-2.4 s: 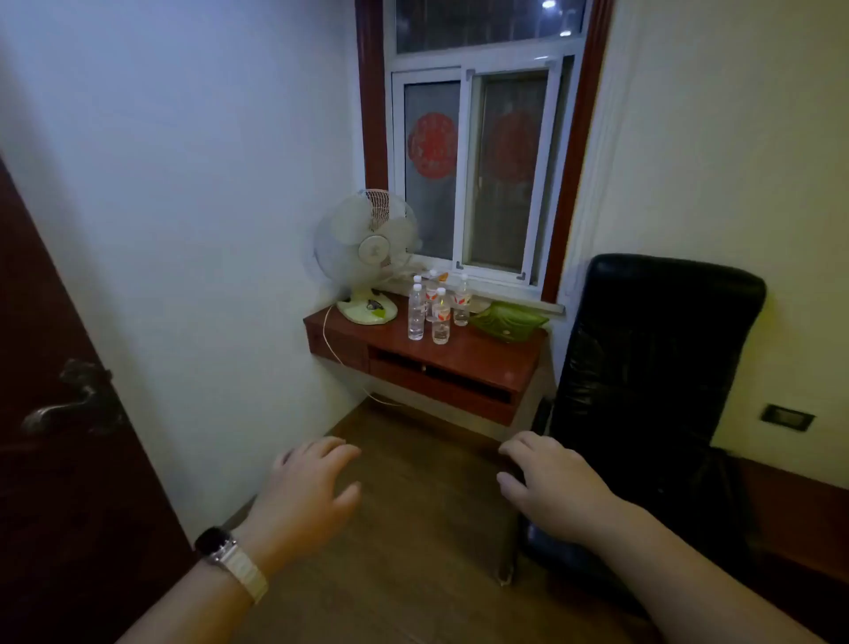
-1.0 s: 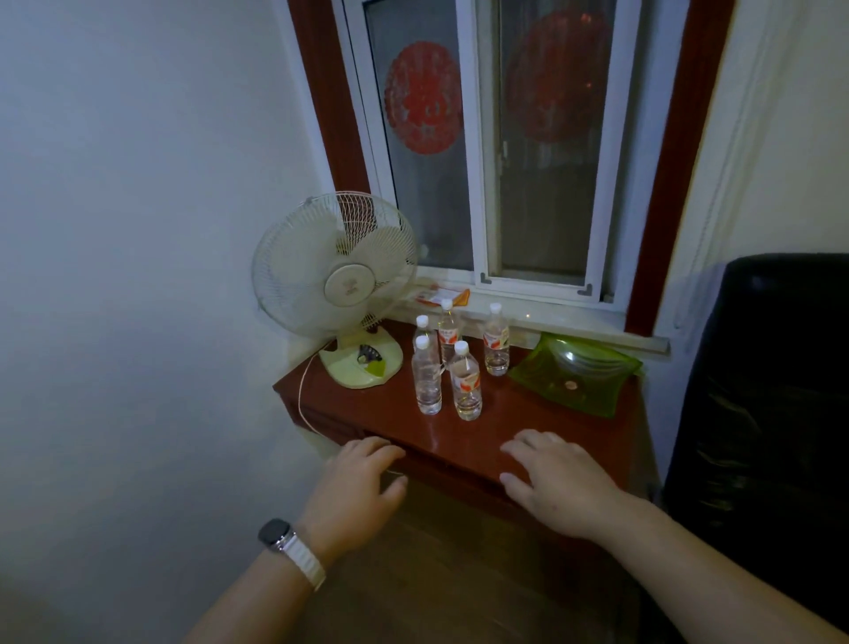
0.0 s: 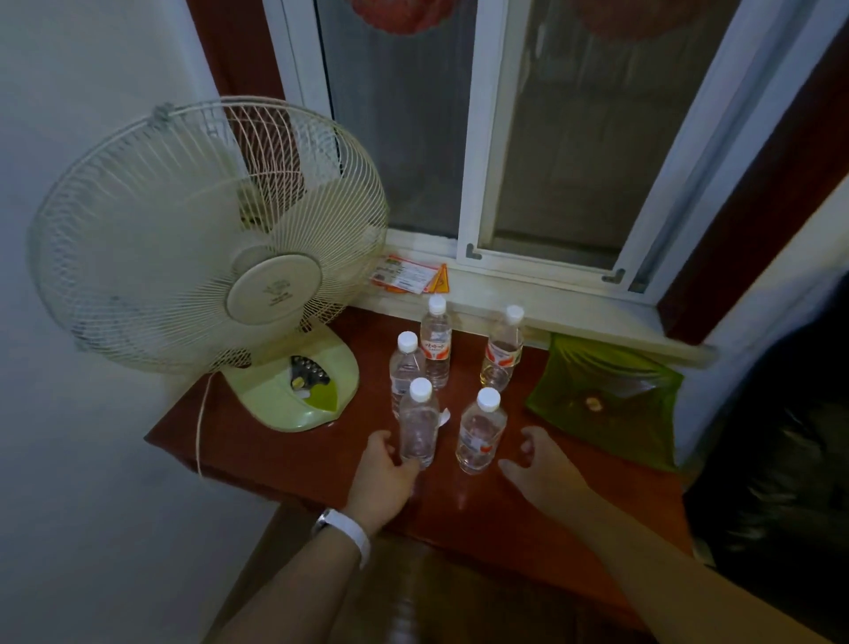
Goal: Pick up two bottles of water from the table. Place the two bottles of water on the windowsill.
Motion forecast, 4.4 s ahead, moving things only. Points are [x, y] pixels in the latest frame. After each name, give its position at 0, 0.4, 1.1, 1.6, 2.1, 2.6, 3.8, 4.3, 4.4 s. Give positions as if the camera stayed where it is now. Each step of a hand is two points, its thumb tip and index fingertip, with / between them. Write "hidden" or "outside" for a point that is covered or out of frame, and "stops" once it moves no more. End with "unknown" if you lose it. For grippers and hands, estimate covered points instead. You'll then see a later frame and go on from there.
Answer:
clear water bottle with torn label: [419, 426] [419, 423] [416, 417] [456, 397] [511, 414] [692, 572] hidden hidden hidden
clear water bottle with red and white label: [480, 432] [482, 431] [479, 417] [516, 399] [586, 461] outside hidden hidden hidden
left hand: [418, 456]/[392, 432] [436, 457]/[420, 417] [446, 428]/[417, 403] [478, 414]/[466, 373] [523, 437]/[520, 397] [710, 640]/[727, 574] unknown
right hand: [494, 468]/[520, 434] [466, 454]/[493, 422] [470, 432]/[483, 408] [505, 417]/[522, 385] [560, 463]/[597, 442] outside unknown

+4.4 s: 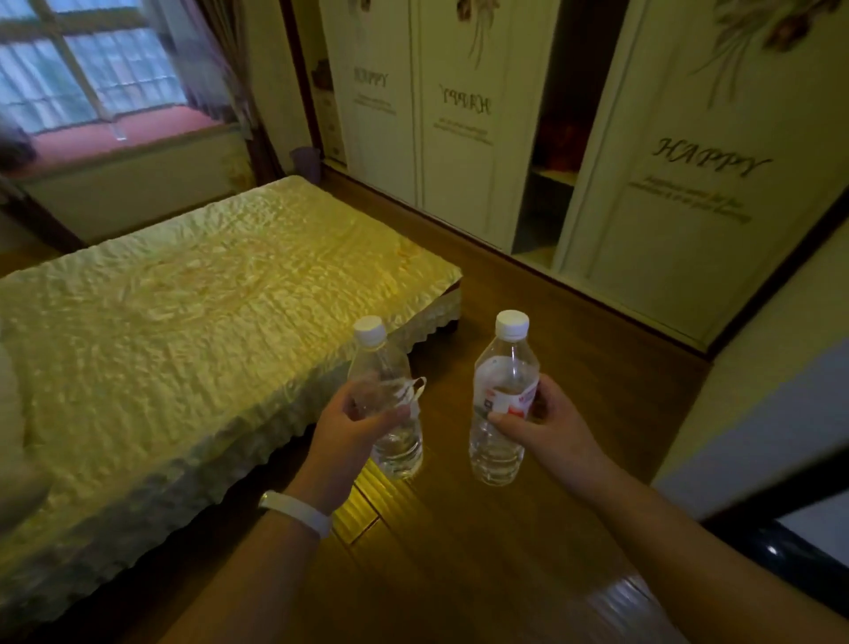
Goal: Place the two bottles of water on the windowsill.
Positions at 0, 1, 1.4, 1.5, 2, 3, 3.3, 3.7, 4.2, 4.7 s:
clear water bottle with torn label: [386, 398] [526, 195] [501, 172] [496, 161] [496, 125] [468, 102] [439, 89] [419, 75] [395, 63] [371, 63]
clear water bottle with red and white label: [504, 398] [597, 209] [560, 181] [550, 168] [544, 125] [501, 95] [469, 81] [445, 69] [415, 65] [389, 66]
left hand: [409, 411]/[394, 379] [538, 199]/[527, 185] [511, 175]/[505, 164] [506, 163]/[499, 155] [504, 125]/[500, 123] [475, 99]/[468, 100] [446, 87]/[439, 88] [426, 72]/[418, 73] [401, 64]/[393, 60] [376, 64]/[369, 59]
right hand: [493, 417]/[501, 377] [589, 213]/[596, 199] [553, 181]/[564, 176] [542, 168]/[553, 163] [538, 126]/[548, 119] [498, 94]/[500, 92] [466, 83]/[467, 79] [443, 70]/[444, 67] [413, 64]/[412, 64] [388, 65]/[385, 65]

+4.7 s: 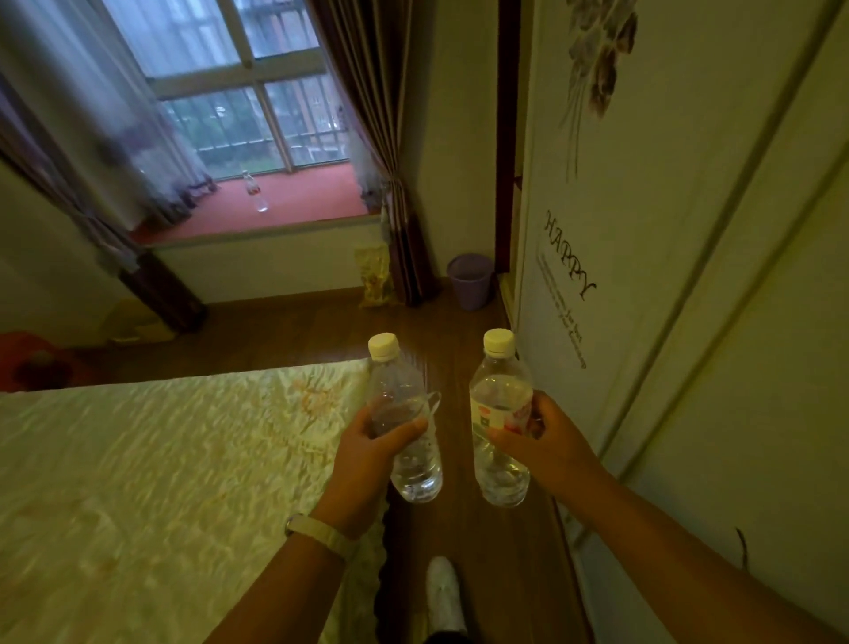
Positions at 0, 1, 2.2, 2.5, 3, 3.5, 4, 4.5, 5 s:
clear water bottle with torn label: [403, 418] [380, 216] [303, 156] [273, 156] [250, 155] [220, 150] [160, 160] [153, 156] [166, 159]
clear water bottle with red and white label: [501, 418] [436, 210] [341, 154] [313, 153] [282, 154] [255, 148] [195, 155] [188, 152] [199, 154]
left hand: [422, 428]/[408, 397] [390, 222]/[384, 214] [311, 156]/[304, 156] [281, 156]/[273, 157] [257, 153]/[249, 157] [228, 151]/[221, 152] [169, 164]/[162, 157] [161, 159]/[160, 155] [172, 160]/[172, 162]
right hand: [486, 432]/[505, 392] [429, 215]/[439, 205] [337, 160]/[339, 151] [310, 159]/[311, 151] [280, 157]/[279, 153] [254, 152]/[251, 146] [193, 161]/[193, 153] [186, 158]/[188, 151] [194, 157]/[200, 155]

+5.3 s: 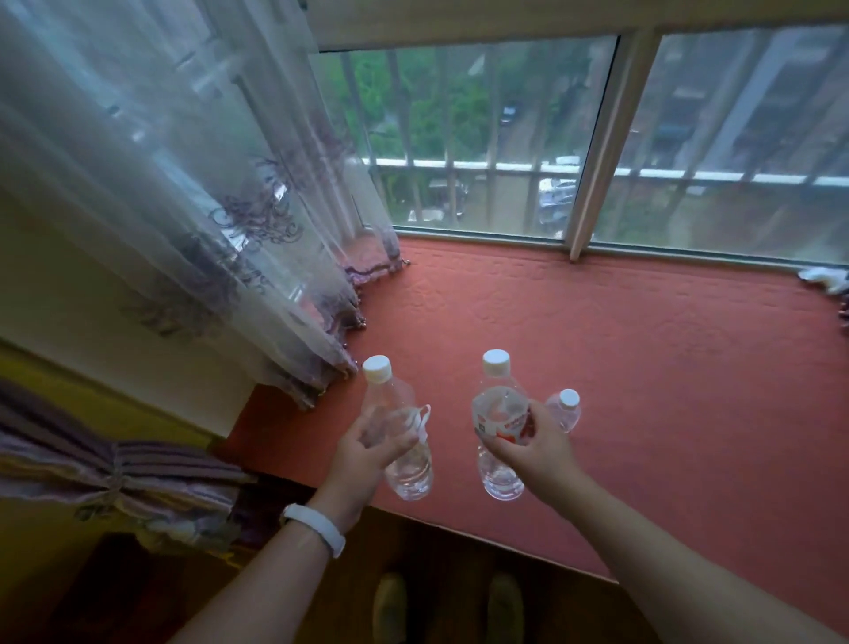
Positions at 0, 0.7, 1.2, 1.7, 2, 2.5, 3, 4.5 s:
clear water bottle with torn label: [395, 429] [428, 387] [429, 393] [424, 394] [424, 394] hidden hidden hidden
clear water bottle with red and white label: [500, 425] [491, 400] [490, 413] [479, 408] [479, 408] hidden hidden hidden
left hand: [418, 439]/[412, 412] [445, 403]/[428, 378] [444, 415]/[427, 381] [404, 398]/[402, 383] [414, 371]/[423, 358] [560, 502]/[582, 470] outside unknown
right hand: [481, 443]/[499, 414] [478, 414]/[497, 398] [470, 428]/[496, 408] [495, 414]/[504, 409] [522, 430]/[520, 437] outside/[769, 611] unknown

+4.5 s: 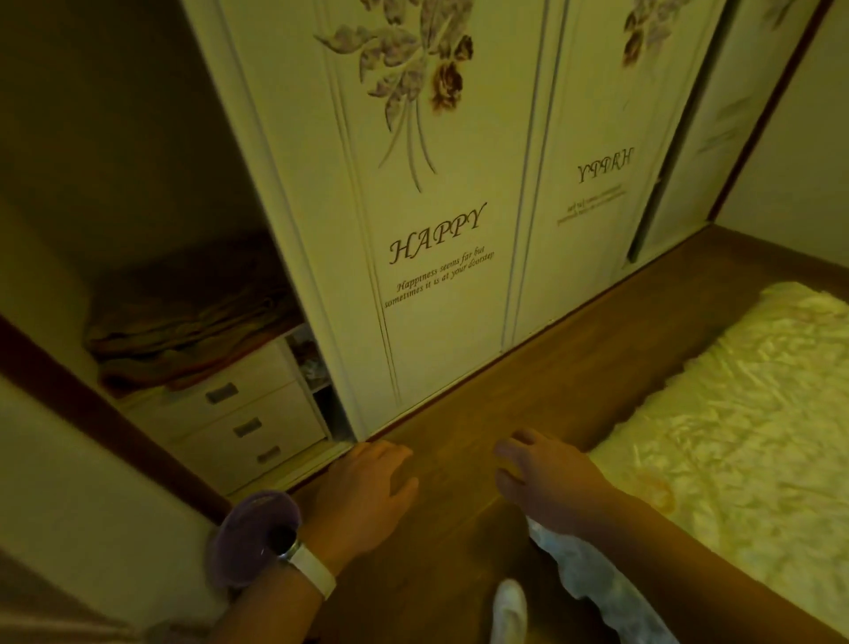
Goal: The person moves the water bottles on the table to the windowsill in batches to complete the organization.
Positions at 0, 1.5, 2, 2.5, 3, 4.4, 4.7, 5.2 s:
left hand: [421, 473]/[415, 437] [537, 208]/[536, 209] [605, 189]/[604, 194] [694, 168]/[696, 166] [728, 153]/[731, 151] [823, 107]/[824, 109] [835, 103]/[837, 105] [848, 100]/outside
right hand: [493, 466]/[491, 449] [581, 211]/[587, 212] [644, 200]/[648, 206] [743, 175]/[748, 182] [764, 160]/[770, 164] outside outside outside

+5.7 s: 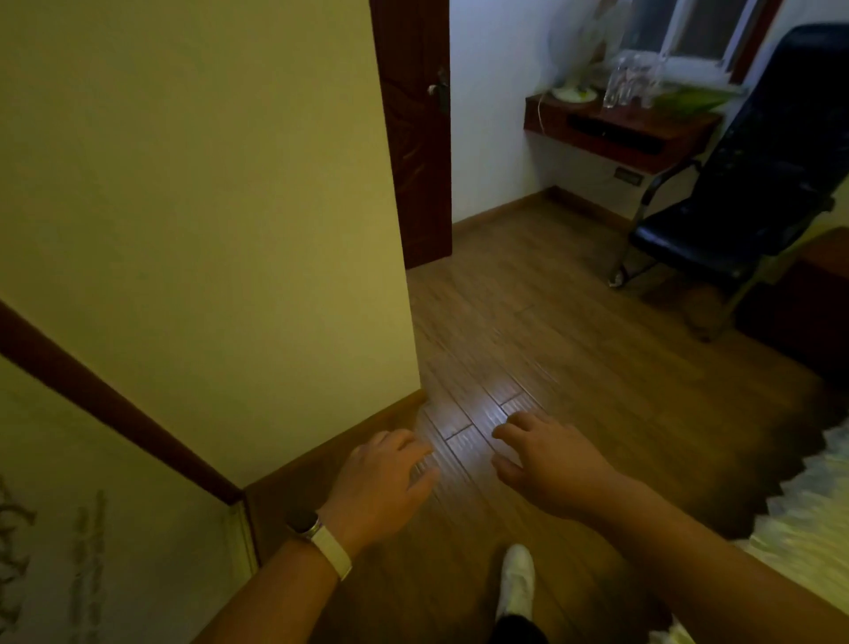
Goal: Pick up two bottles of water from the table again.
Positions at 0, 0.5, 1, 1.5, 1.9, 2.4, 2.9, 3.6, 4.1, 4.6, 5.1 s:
left hand: [436, 463]/[435, 439] [509, 308]/[502, 301] [551, 245]/[549, 239] [529, 179]/[532, 175] [532, 150]/[536, 145] [538, 125]/[539, 120] [552, 109]/[553, 106] [544, 84]/[547, 82] [554, 77]/[558, 74] [583, 61]/[586, 58] [595, 64]/[598, 63]
right hand: [489, 453]/[485, 424] [554, 311]/[548, 303] [591, 256]/[590, 250] [571, 180]/[575, 178] [563, 152]/[566, 151] [565, 125]/[567, 128] [576, 110]/[578, 111] [561, 86]/[565, 86] [573, 80]/[578, 80] [598, 64]/[601, 66] [607, 65]/[610, 69]

